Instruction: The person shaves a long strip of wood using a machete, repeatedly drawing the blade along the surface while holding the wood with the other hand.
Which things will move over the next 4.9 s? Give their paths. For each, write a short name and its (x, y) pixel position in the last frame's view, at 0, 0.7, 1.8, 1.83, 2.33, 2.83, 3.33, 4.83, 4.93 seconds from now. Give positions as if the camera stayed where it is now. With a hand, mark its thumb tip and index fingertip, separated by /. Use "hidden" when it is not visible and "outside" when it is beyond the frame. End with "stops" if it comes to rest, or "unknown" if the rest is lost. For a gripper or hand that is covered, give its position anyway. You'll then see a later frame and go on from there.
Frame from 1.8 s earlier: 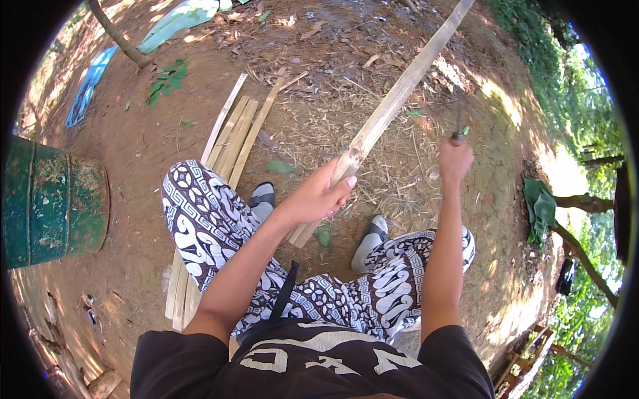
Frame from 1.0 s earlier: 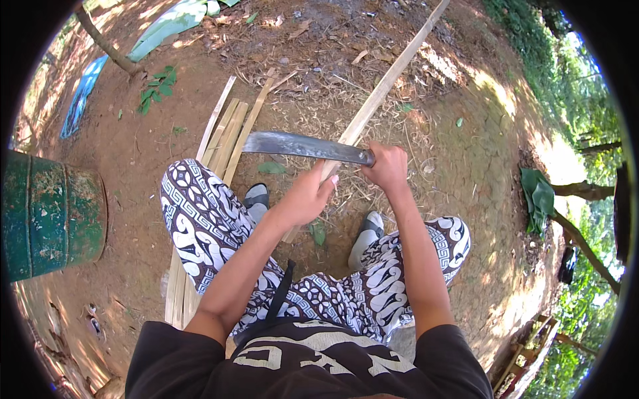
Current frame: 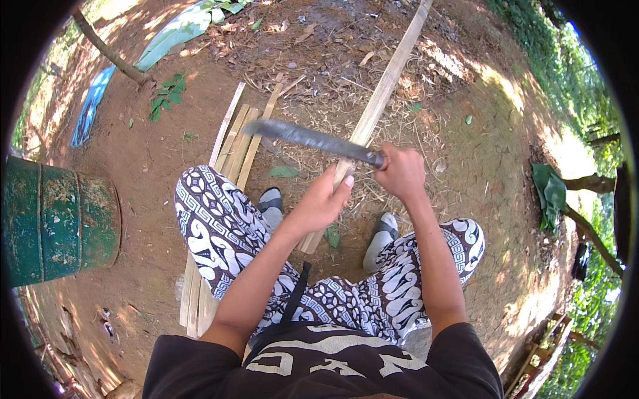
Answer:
long bamboo strip: (371, 116) (370, 114) (363, 123) (363, 124) (362, 125) (363, 124) (350, 134) (367, 124) (359, 123)
machete: (321, 142) (343, 144) (319, 158) (321, 157) (441, 111) (310, 154) (464, 118) (479, 102) (446, 97)
left hand: (351, 181)/(352, 170) (345, 180)/(344, 170) (339, 186)/(337, 178) (338, 186)/(337, 178) (337, 189)/(338, 178) (337, 182)/(334, 178) (324, 193)/(323, 189) (335, 188)/(338, 192) (337, 184)/(342, 190)
right hand: (383, 160)/(388, 161) (391, 156)/(399, 150) (374, 164)/(381, 157) (374, 163)/(381, 157) (440, 136)/(440, 141) (372, 167)/(379, 164) (452, 143)/(453, 144) (454, 132)/(452, 138) (435, 135)/(433, 141)

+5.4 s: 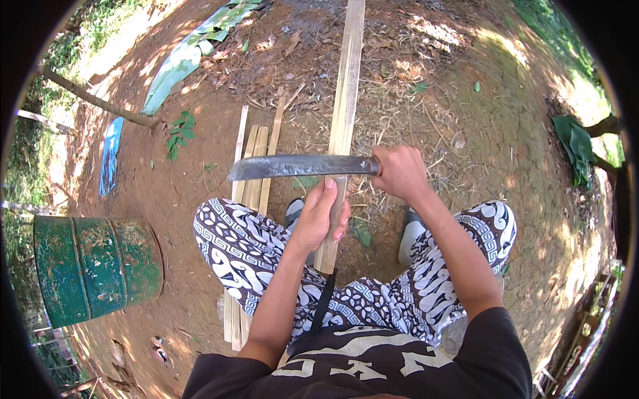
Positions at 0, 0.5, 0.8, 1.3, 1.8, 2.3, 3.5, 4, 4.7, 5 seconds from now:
long bamboo strip: (342, 128) (355, 127) (342, 127) (352, 129) (344, 125) (343, 122) (344, 125) (348, 131) (345, 144) (354, 136)
machete: (310, 166) (367, 92) (308, 172) (349, 103) (327, 148) (328, 139) (327, 154) (322, 156) (388, 84) (414, 64)
left hand: (329, 179)/(347, 193) (337, 181)/(354, 198) (332, 177)/(348, 192) (337, 179)/(351, 195) (336, 176)/(348, 190) (336, 178)/(347, 190) (339, 183)/(347, 195) (339, 188)/(351, 201) (337, 197)/(347, 210) (341, 193)/(351, 205)
right hand: (378, 169)/(383, 165) (407, 129)/(407, 133) (378, 172)/(382, 169) (400, 135)/(403, 137) (385, 155)/(391, 150) (387, 143)/(392, 145) (380, 152)/(384, 148) (386, 158)/(389, 156) (414, 126)/(419, 126) (399, 104)/(399, 117)

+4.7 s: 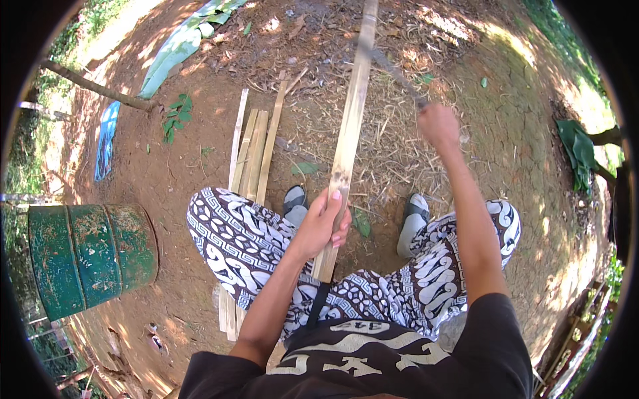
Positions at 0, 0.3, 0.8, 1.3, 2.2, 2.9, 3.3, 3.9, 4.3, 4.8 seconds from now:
long bamboo strip: (349, 134) (360, 127) (381, 140) (370, 122) (357, 146) (351, 143) (356, 138) (354, 131) (356, 138) (356, 137)
machete: (394, 74) (425, 56) (448, 58) (340, 137) (395, 87) (308, 169) (330, 157) (324, 137) (323, 156) (441, 68)
left hand: (339, 189)/(348, 202) (344, 185)/(354, 198) (366, 172)/(379, 180) (364, 162)/(370, 172) (356, 179)/(361, 181) (353, 178)/(353, 193) (353, 175)/(357, 177) (349, 173)/(358, 178) (352, 180)/(359, 184) (341, 172)/(360, 178)
right hand: (420, 118)/(424, 119) (407, 96)/(406, 109) (400, 111)/(410, 110) (411, 159)/(416, 157) (424, 124)/(430, 126) (377, 173)/(381, 167) (390, 152)/(398, 146) (393, 157)/(398, 157) (385, 165)/(392, 156) (421, 106)/(417, 121)

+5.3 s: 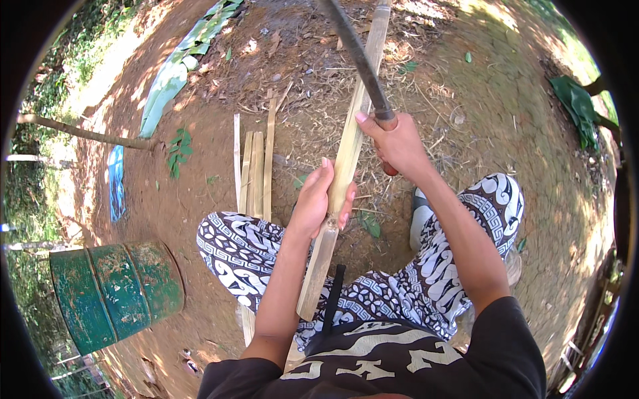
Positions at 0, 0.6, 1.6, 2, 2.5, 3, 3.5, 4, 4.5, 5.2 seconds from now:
long bamboo strip: (349, 148) (312, 144) (322, 144) (321, 145) (316, 142) (326, 140) (328, 148) (332, 160) (343, 143) (334, 160)
machete: (363, 68) (292, 187) (290, 165) (304, 170) (331, 106) (316, 166) (317, 119) (411, 64) (307, 159) (431, 105)
left hand: (326, 158)/(352, 171) (296, 158)/(322, 178) (313, 168)/(330, 174) (316, 177)/(330, 181) (306, 163)/(326, 173) (315, 175)/(331, 185) (316, 166)/(335, 178) (318, 190)/(334, 202) (333, 177)/(341, 190) (332, 175)/(336, 190)
right hand: (355, 122)/(378, 142) (361, 179)/(364, 169) (367, 170)/(371, 167) (368, 157)/(372, 151) (381, 138)/(386, 140) (380, 145)/(385, 138) (381, 141)/(386, 143) (429, 104)/(433, 106) (380, 156)/(384, 153) (430, 79)/(431, 89)

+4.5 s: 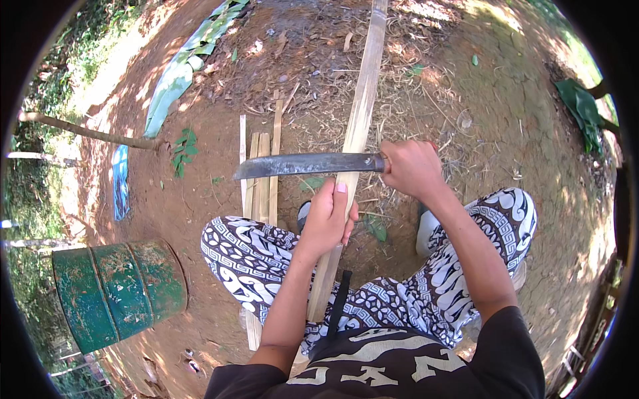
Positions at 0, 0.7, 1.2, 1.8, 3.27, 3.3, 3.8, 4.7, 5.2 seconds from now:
long bamboo strip: (353, 148) (344, 166) (316, 162) (354, 150) (344, 153) (347, 150) (347, 163) (312, 162) (313, 164)
machete: (316, 164) (442, 110) (420, 52) (361, 65) (315, 179) (321, 175) (328, 131) (409, 126) (391, 117)
left hand: (343, 183)/(350, 196) (341, 181)/(345, 196) (314, 174)/(324, 185) (334, 177)/(353, 180) (351, 185)/(353, 177) (351, 186)/(353, 180) (357, 182)/(368, 178) (299, 154)/(323, 161) (297, 162)/(325, 174)
right hand: (390, 161)/(394, 158) (441, 82)/(442, 93) (396, 47)/(404, 55) (363, 118)/(379, 137) (382, 167)/(386, 162) (385, 161)/(390, 157) (389, 152)/(396, 153) (384, 79)/(389, 84) (388, 61)/(388, 66)

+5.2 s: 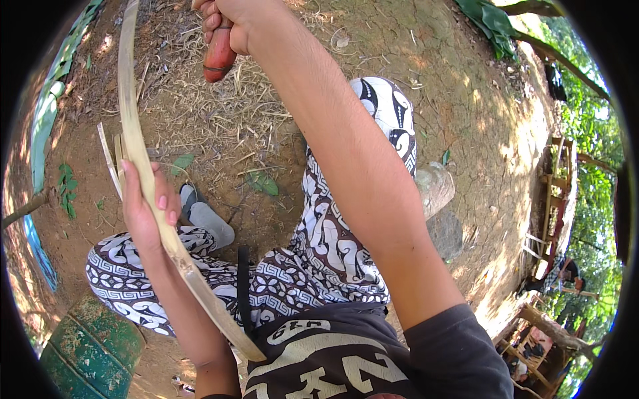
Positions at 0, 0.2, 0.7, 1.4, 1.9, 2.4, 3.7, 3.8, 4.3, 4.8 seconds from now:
long bamboo strip: (138, 155) (148, 142) (112, 149) (129, 112) (425, 109) outside (141, 124) (147, 124) (156, 113) (148, 117)
machete: (220, 55) (244, 51) (162, 62) outside (138, 26) (136, 20) (139, 97) (138, 113) (149, 145) (249, 38)
left hand: (120, 162)/(155, 159) (123, 151)/(163, 148) (99, 170)/(130, 163) (175, 153)/(169, 130) (423, 142)/(414, 104) outside (123, 135)/(169, 141) (130, 137)/(175, 143) (150, 153)/(187, 165) (155, 151)/(180, 146)
right hand: outside outside/(206, 2) (155, 14)/(156, 22) (164, 33)/(162, 35) (153, 48)/(159, 55) (157, 51)/(164, 57) (218, 97)/(229, 93) (214, 102)/(224, 98) (226, 109)/(231, 97) (241, 54)/(254, 57)

